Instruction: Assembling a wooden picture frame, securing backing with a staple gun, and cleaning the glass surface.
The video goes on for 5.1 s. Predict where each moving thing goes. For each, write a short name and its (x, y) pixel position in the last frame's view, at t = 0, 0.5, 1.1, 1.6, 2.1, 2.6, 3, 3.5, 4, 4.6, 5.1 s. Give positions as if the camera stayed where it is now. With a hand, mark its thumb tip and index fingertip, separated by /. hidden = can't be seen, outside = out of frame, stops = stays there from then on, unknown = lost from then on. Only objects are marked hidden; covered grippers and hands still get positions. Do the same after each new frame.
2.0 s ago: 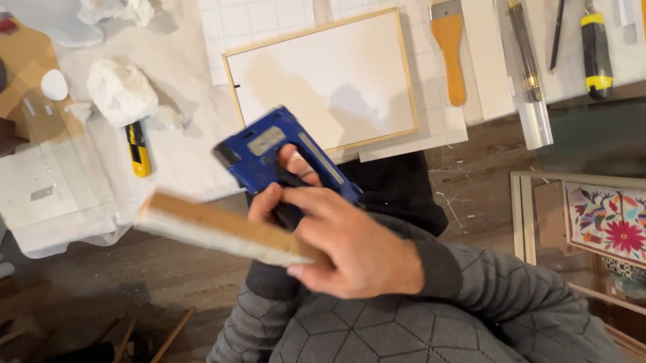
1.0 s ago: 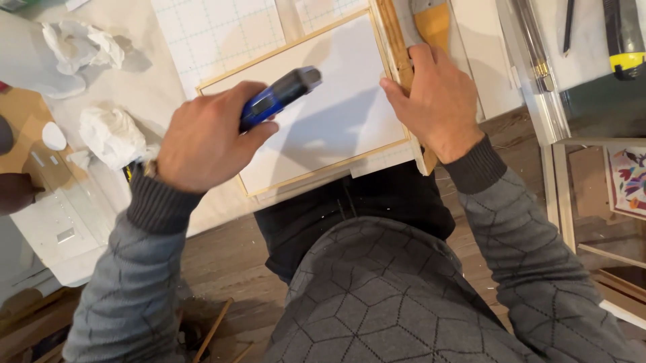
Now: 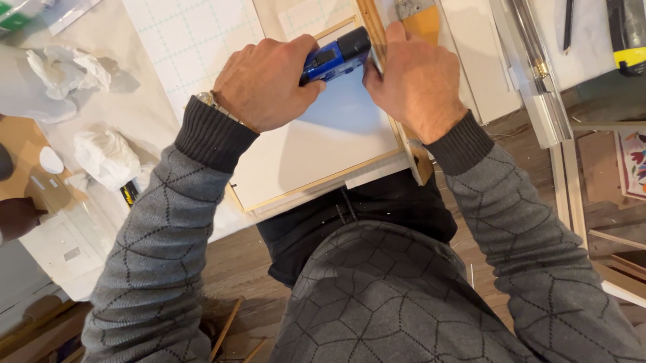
blue staple gun: (328, 61) (329, 58) (331, 58) (333, 59) (335, 60) (343, 94) (360, 127) (360, 131) (360, 130) (358, 129) (238, 279)
wooden block with white-painted face: (389, 76) (388, 74) (388, 74) (390, 77) (392, 77) (392, 79) (394, 86) (394, 86) (392, 78) (394, 78) (349, 20)
left hand: (318, 83)/(305, 57) (316, 82)/(302, 62) (315, 82)/(301, 73) (315, 81)/(298, 78) (311, 83)/(292, 80) (328, 116)/(311, 111) (350, 152)/(326, 146) (349, 154)/(325, 149) (346, 147)/(323, 148) (355, 162)/(325, 153) (246, 296)/(247, 270)
right hand: (370, 63)/(398, 39) (369, 62)/(397, 41) (368, 62)/(398, 44) (369, 65)/(398, 48) (371, 66)/(399, 49) (388, 109)/(414, 90) (392, 127)/(420, 104) (393, 130)/(419, 105) (392, 128)/(415, 108) (392, 123)/(416, 106) (366, 45)/(374, 17)

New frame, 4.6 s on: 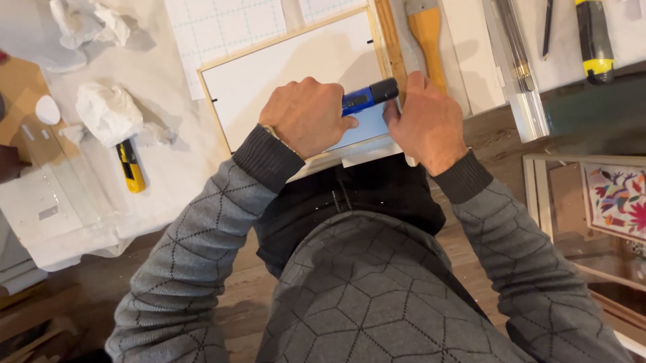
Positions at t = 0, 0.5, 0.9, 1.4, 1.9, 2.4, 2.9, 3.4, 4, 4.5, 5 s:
blue staple gun: (359, 99) (231, 223) (211, 238) (305, 156) (393, 171) (373, 161) (365, 92) (309, 27) (229, 39) (239, 45) (244, 41)
wooden block with white-painted face: (395, 63) outside (290, 27) (270, 29) (270, 29) (279, 32) (220, 53) (192, 99) (207, 99) stops
wooden picture frame with white backing: (298, 91) (298, 91) (298, 91) (298, 91) (298, 91) (305, 103) (293, 90) (275, 78) (297, 85) stops
left hand: (354, 129)/(326, 121) (238, 237)/(241, 218) (207, 242)/(224, 232) (313, 213)/(282, 169) (279, 69)/(252, 38) (267, 55)/(251, 40) (224, 86)/(207, 78) (229, 122)/(198, 119) (217, 83)/(190, 82) (218, 81)/(184, 74) (217, 76)/(188, 75)
right hand: (389, 103)/(412, 90) (375, 16)/outside (309, 29)/(304, 9) (315, 217)/(313, 206) (427, 169)/(388, 177) (396, 162)/(363, 163) (386, 96)/(358, 97) outside/(304, 9) (256, 49)/(231, 43) (248, 67)/(251, 43) (250, 55)/(253, 37)

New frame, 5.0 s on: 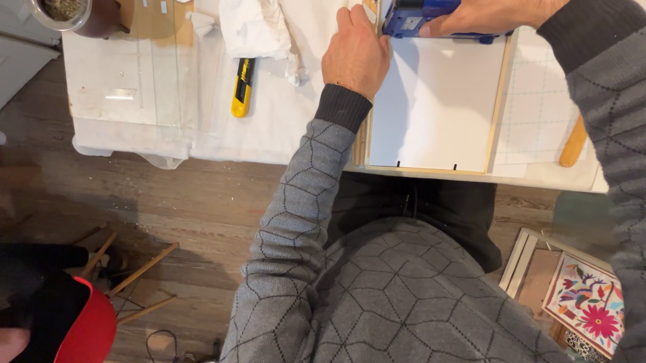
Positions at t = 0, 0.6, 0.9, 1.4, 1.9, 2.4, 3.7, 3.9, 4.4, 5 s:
blue staple gun: (429, 17) (430, 21) (427, 23) (422, 25) (428, 60) (413, 124) (420, 112) (404, 137) (328, 109) (354, 99)
wooden block with white-painted face: (367, 61) (365, 63) (364, 63) (366, 64) (364, 80) (361, 110) (359, 107) (314, 124) (262, 174) (321, 129)
left hand: (387, 38)/(363, 22) (385, 37)/(360, 23) (383, 35)/(358, 16) (384, 33)/(364, 23) (378, 95)/(359, 81) (374, 132)/(351, 116) (367, 120)/(347, 108) (314, 132)/(305, 106) (237, 168)/(272, 181) (333, 165)/(328, 146)

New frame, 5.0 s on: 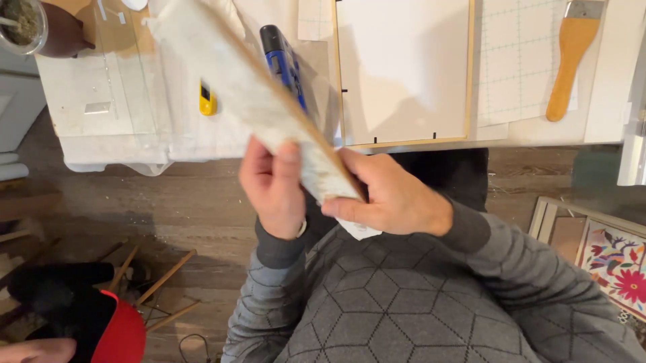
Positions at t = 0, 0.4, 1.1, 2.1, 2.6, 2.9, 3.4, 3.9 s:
blue staple gun: (285, 69) (285, 69) (299, 78) outside outside outside outside outside
wooden block with white-painted face: (264, 111) (490, 50) (490, 36) (481, 39) (485, 36) stops
left hand: (286, 147)/(282, 128) (303, 108)/(259, 76) (308, 91)/(289, 84) outside outside outside outside outside
right hand: (330, 207)/(323, 166) (489, 66)/(503, 63) (466, 29)/outside (469, 9)/outside outside stops

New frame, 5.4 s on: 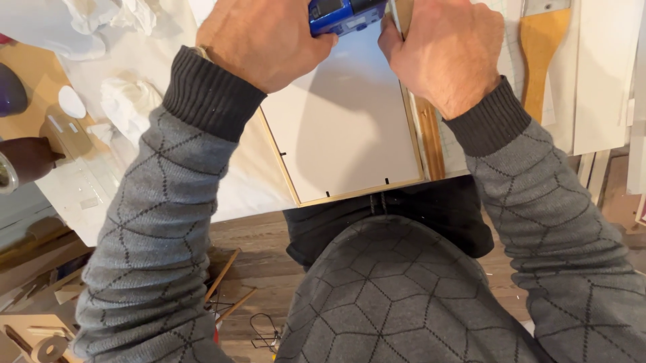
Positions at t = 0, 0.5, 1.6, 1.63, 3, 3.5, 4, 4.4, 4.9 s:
blue staple gun: (341, 15) (343, 12) (346, 13) (344, 13) (238, 131) (241, 127) (240, 125) (210, 133) (372, 162)
wooden block with white-painted face: (416, 73) (415, 70) (418, 71) (416, 70) hidden (422, 77) (422, 77) (417, 87) (417, 99)
left hand: (326, 35)/(313, 1) (324, 29)/outside (321, 28)/(307, 7) (321, 28)/(307, 7) (199, 124)/(234, 130) (211, 119)/(236, 120) (210, 118)/(236, 122) (190, 132)/(213, 109) (367, 187)/(333, 169)

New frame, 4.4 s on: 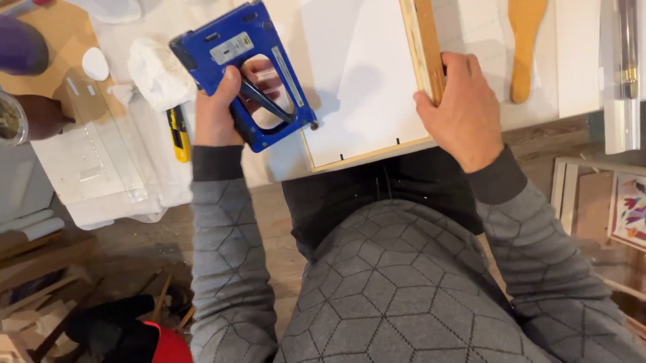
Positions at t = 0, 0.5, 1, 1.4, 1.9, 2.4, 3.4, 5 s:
blue staple gun: (247, 77) (392, 107) (393, 103) (393, 101) (394, 99) (394, 102) (344, 73) (220, 82)
left hand: (233, 69)/(252, 58) (388, 130)/(357, 115) (392, 124)/(364, 110) (391, 120)/(364, 106) (388, 117)/(365, 107) (389, 117)/(363, 109) (356, 104)/(328, 94) (258, 99)/(208, 75)
right hand: (416, 97)/(443, 61) (424, 108)/(443, 75) (423, 104)/(445, 78) (422, 104)/(447, 81) (422, 109)/(446, 81) (416, 104)/(445, 82) (421, 97)/(449, 82) outside

